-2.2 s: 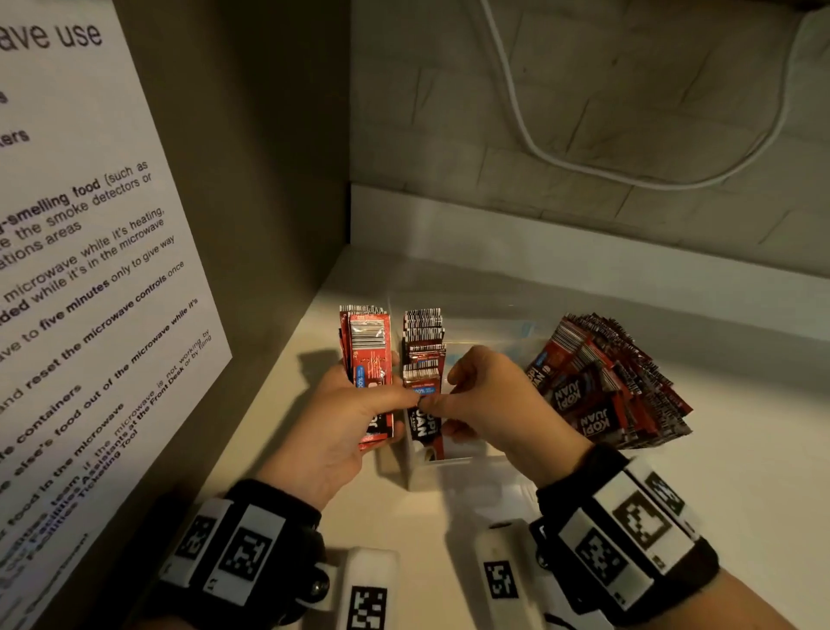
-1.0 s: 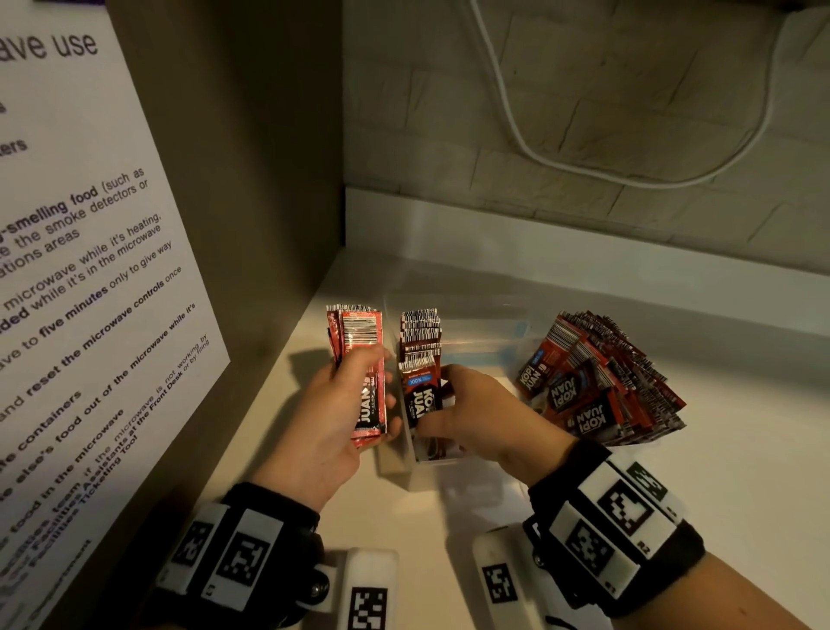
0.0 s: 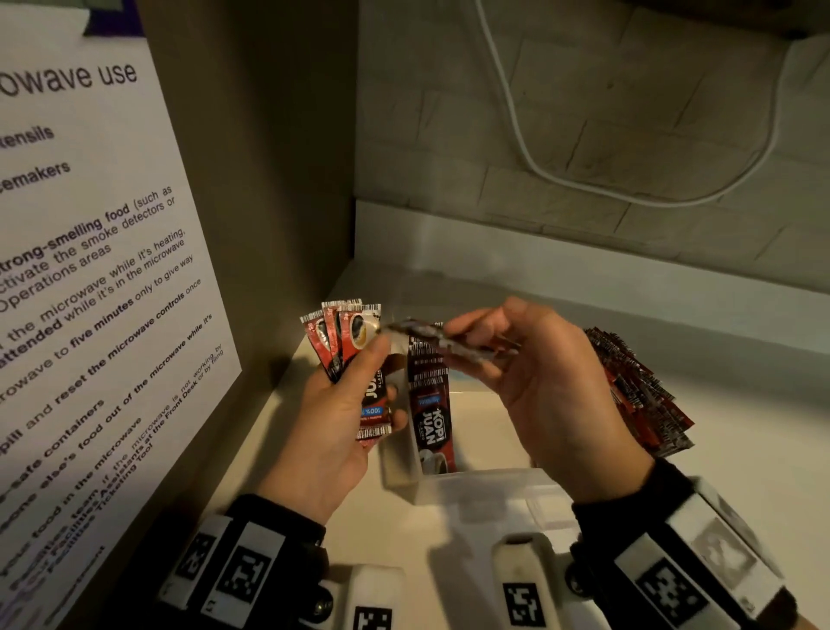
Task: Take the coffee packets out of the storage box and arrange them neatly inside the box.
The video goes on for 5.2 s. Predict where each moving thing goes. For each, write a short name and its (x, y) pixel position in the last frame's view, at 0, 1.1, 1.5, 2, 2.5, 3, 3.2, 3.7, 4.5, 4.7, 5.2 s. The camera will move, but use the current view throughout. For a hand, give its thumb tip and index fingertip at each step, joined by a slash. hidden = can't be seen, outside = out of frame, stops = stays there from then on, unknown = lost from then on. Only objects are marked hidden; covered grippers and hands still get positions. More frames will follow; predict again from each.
bunch of red coffee packets: (353, 364) (375, 381) (373, 377) (361, 367) (384, 359) (372, 353) (364, 354) (363, 354) (370, 355) (374, 353) (363, 364)
red Kopi Juan coffee packet: (445, 342) (436, 427) (432, 410) (432, 410) (433, 422) (433, 422) (433, 422) hidden hidden hidden hidden
red Kopi Juan coffee packet: hidden hidden hidden hidden (436, 381) (447, 399) (466, 391) (439, 425) (459, 437) stops
red Kopi Juan coffee packet: hidden hidden hidden hidden hidden hidden hidden (402, 357) (441, 369) (449, 383) (456, 414)
left hand: (390, 343)/(392, 344) (413, 415)/(414, 376) (417, 404)/(416, 372) (395, 351)/(395, 349) (444, 378)/(429, 362) (406, 338)/(414, 343) (378, 335)/(388, 337) (395, 350)/(392, 329) (422, 370)/(408, 347) (427, 362)/(413, 345) (375, 345)/(383, 335)
right hand: (488, 313)/(477, 331) (432, 426)/(450, 395) (420, 428)/(420, 397) (413, 428)/(423, 406) (435, 343)/(439, 313) (454, 429)/(453, 422) (463, 406)/(470, 412) (436, 444)/(459, 436) (470, 370)/(473, 369) (444, 412)/(444, 398) (453, 434)/(467, 425)

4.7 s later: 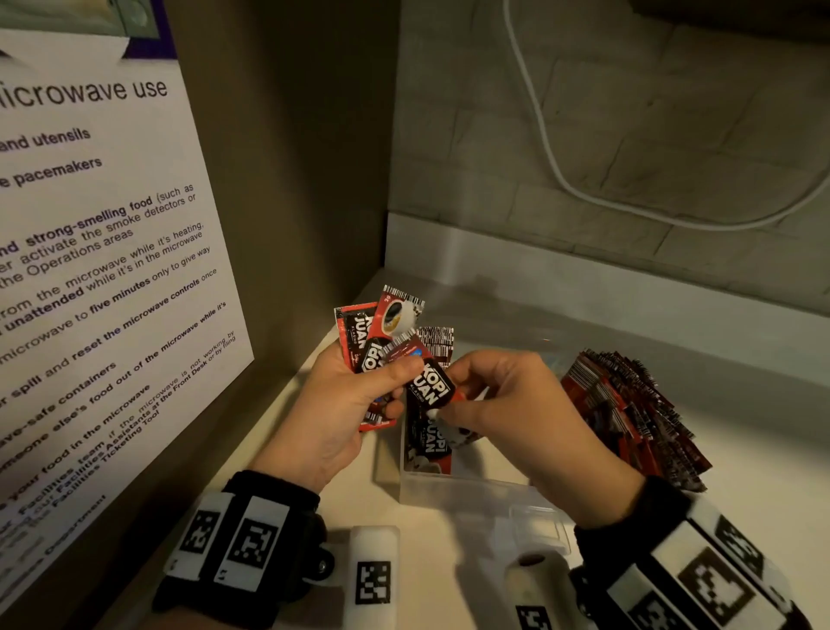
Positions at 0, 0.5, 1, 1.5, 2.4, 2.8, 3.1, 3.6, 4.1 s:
bunch of red coffee packets: (371, 352) (365, 364) (368, 364) (375, 372) hidden hidden hidden hidden hidden
red Kopi Juan coffee packet: (432, 386) (446, 421) (426, 430) (426, 440) hidden hidden hidden hidden hidden
red Kopi Juan coffee packet: hidden (374, 359) (377, 361) (419, 395) (426, 428) stops
red Kopi Juan coffee packet: hidden hidden hidden (375, 370) (377, 343) (377, 366) (393, 385) (415, 369) (440, 388)
left hand: (421, 365)/(411, 349) (379, 347)/(386, 338) (383, 348)/(392, 339) (424, 396)/(410, 375) (385, 353)/(388, 328) (386, 358)/(387, 363) (410, 374)/(395, 388) (381, 337)/(405, 336) (419, 393)/(416, 381)
right hand: (436, 419)/(436, 404) (450, 444)/(462, 436) (428, 438)/(451, 433) (436, 359)/(442, 318) (419, 463)/(447, 458) (429, 395)/(467, 410) (464, 334)/(471, 337) (459, 360)/(466, 349) (437, 428)/(460, 424)

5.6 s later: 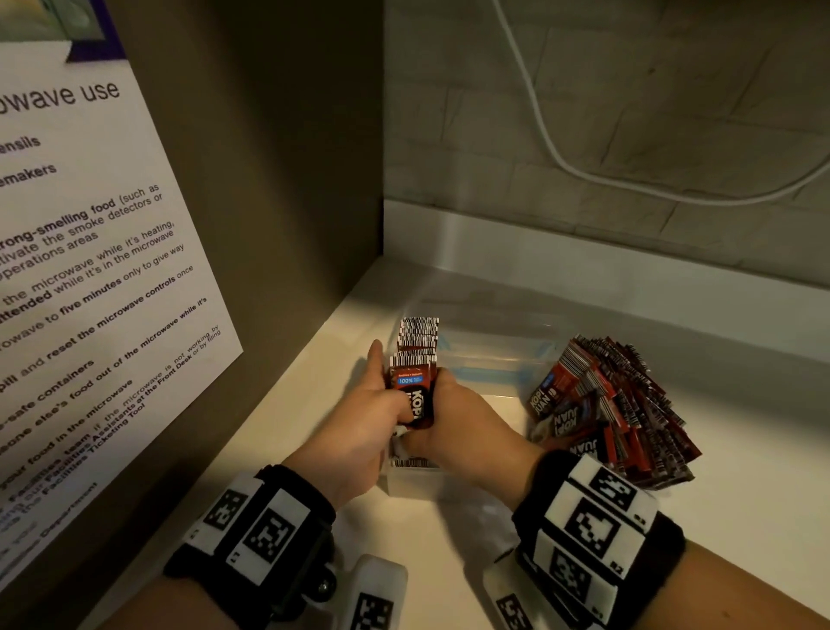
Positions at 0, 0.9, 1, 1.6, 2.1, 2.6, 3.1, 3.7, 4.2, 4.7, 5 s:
red Kopi Juan coffee packet: (412, 403) (414, 423) (413, 421) (420, 438) (412, 427) (414, 431) hidden hidden hidden hidden hidden
thick bunch of red coffee packets: hidden hidden hidden hidden hidden hidden hidden hidden (588, 407) (565, 408) (573, 404)
left hand: (405, 417)/(395, 338) (402, 436)/(437, 356) (406, 432)/(443, 360) (390, 437)/(404, 342) (421, 421)/(435, 360) (413, 437)/(415, 357) (568, 428)/(554, 332) (618, 498)/(575, 381) (598, 444)/(578, 390) (573, 442)/(564, 402) (582, 441)/(576, 401)
right hand: (397, 434)/(414, 383) (410, 441)/(409, 394) (408, 442)/(405, 394) (438, 423)/(444, 374) (403, 442)/(385, 425) (419, 453)/(400, 443) (613, 323)/(609, 298) (623, 407)/(583, 328) (598, 479)/(570, 358) (596, 451)/(576, 379) (590, 448)/(576, 374)

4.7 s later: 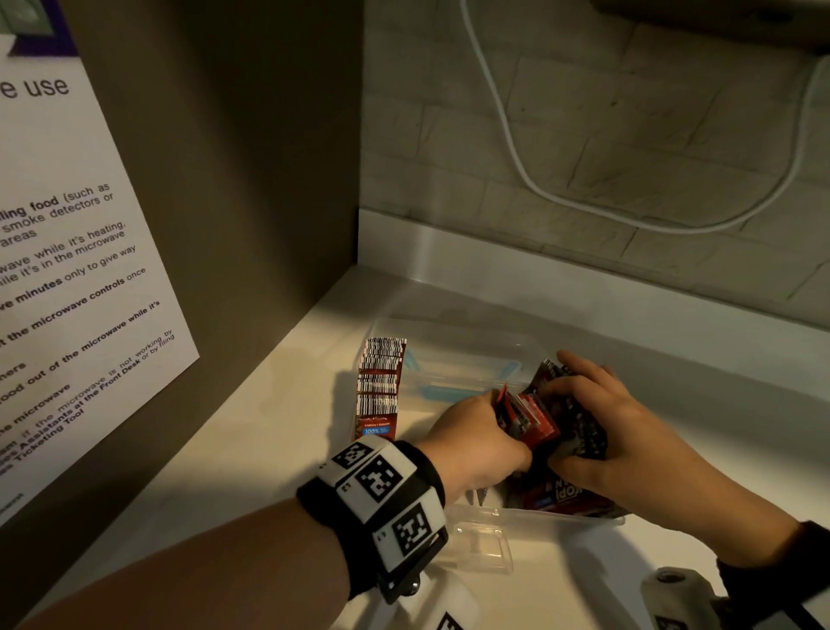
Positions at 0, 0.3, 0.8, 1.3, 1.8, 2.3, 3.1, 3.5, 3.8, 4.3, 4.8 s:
thick bunch of red coffee packets: (524, 422) (531, 419) (520, 416) (462, 336) (408, 299) (374, 313) (378, 328) (323, 317) (289, 350) (311, 309) (303, 309)
red Kopi Juan coffee packet: hidden hidden hidden hidden hidden hidden (430, 321) (492, 292) (444, 368) (397, 292) (473, 327)
left hand: (529, 456)/(524, 416) (538, 455)/(534, 415) (536, 453)/(529, 410) (498, 338)/(496, 333) (441, 266)/(404, 252) (394, 256)/(373, 230) (439, 341)/(440, 315) (376, 292)/(373, 290) (332, 323)/(328, 322) (374, 298)/(366, 283) (355, 293)/(340, 281)
right hand: (549, 465)/(532, 394) (543, 462)/(532, 389) (530, 461)/(520, 385) (455, 414)/(494, 375) (400, 360)/(442, 361) (389, 379)/(413, 321) (449, 291)/(459, 298) (498, 286)/(502, 277) (461, 353)/(450, 353) (416, 311)/(451, 314) (477, 340)/(478, 340)

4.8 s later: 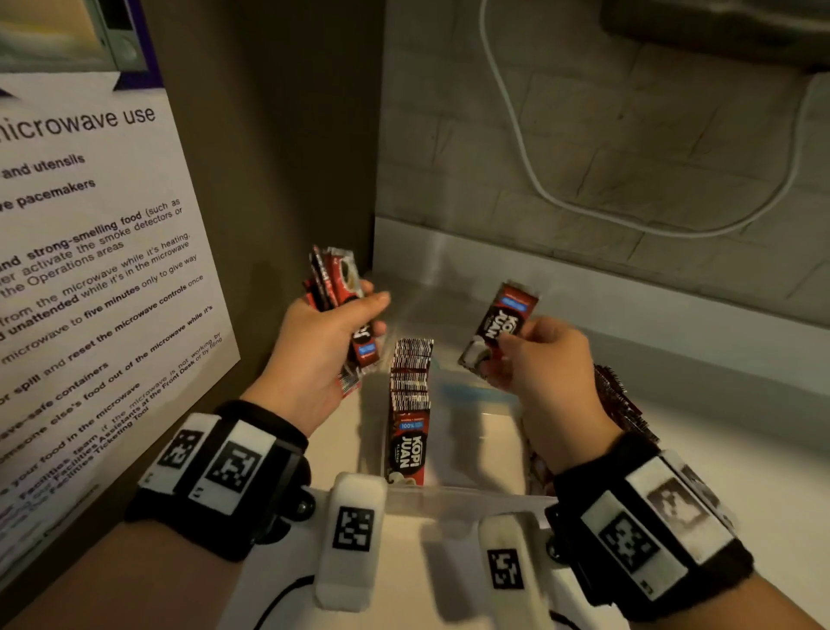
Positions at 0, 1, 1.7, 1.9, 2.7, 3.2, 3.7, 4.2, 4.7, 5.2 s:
thick bunch of red coffee packets: (342, 312) (345, 377) (340, 360) (338, 363) (371, 337) (350, 334) (338, 361) stops
red Kopi Juan coffee packet: (499, 327) (445, 377) (447, 377) (445, 376) (445, 382) (445, 382) hidden hidden hidden hidden
red Kopi Juan coffee packet: hidden hidden hidden hidden (445, 333) (486, 345) (446, 380) stops
left hand: (390, 296)/(377, 286) (388, 359)/(380, 352) (379, 331)/(374, 334) (376, 333)/(372, 335) (430, 358)/(419, 320) (387, 302)/(383, 305) (372, 328)/(372, 329) (372, 331)/(372, 331) (374, 343)/(378, 333) (371, 338)/(375, 329)
right hand: (501, 340)/(505, 339) (444, 382)/(461, 382) (431, 359)/(460, 379) (431, 361)/(461, 379) (477, 323)/(500, 320) (484, 363)/(478, 356) (437, 402)/(456, 396) (441, 396)/(458, 393) (435, 380)/(457, 384) (435, 386)/(457, 385)

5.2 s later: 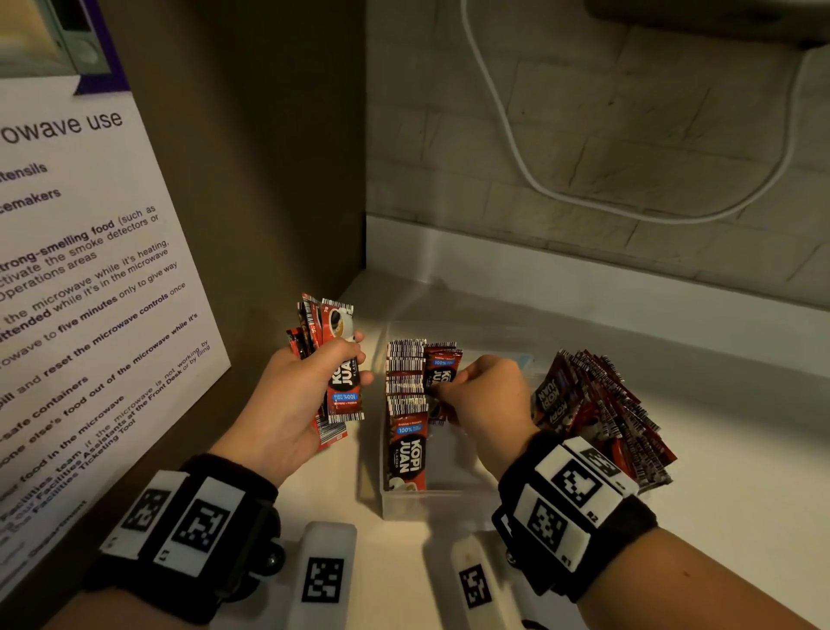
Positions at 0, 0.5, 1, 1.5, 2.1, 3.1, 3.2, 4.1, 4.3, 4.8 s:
thick bunch of red coffee packets: (332, 366) (351, 351) (339, 332) (334, 372) (339, 384) (333, 379) (330, 373) (343, 336) (352, 329) (336, 370)
red Kopi Juan coffee packet: hidden (378, 361) (411, 353) (472, 386) (442, 386) stops
red Kopi Juan coffee packet: hidden hidden hidden hidden hidden hidden hidden (422, 336) (421, 347) (497, 358)
left hand: (362, 339)/(366, 330) (402, 354)/(399, 333) (400, 329)/(389, 310) (382, 363)/(369, 350) (383, 383)/(377, 364) (380, 363)/(372, 359) (371, 349)/(364, 351) (402, 336)/(392, 318) (416, 324)/(403, 319) (375, 363)/(370, 349)
right hand: (431, 385)/(452, 384) (451, 303)/(473, 317) (437, 367)/(438, 364) (485, 398)/(467, 388) (435, 404)/(451, 401) (428, 408)/(443, 410) (433, 410)/(452, 412) (445, 348)/(460, 347) (439, 392)/(442, 375) (497, 368)/(491, 367)

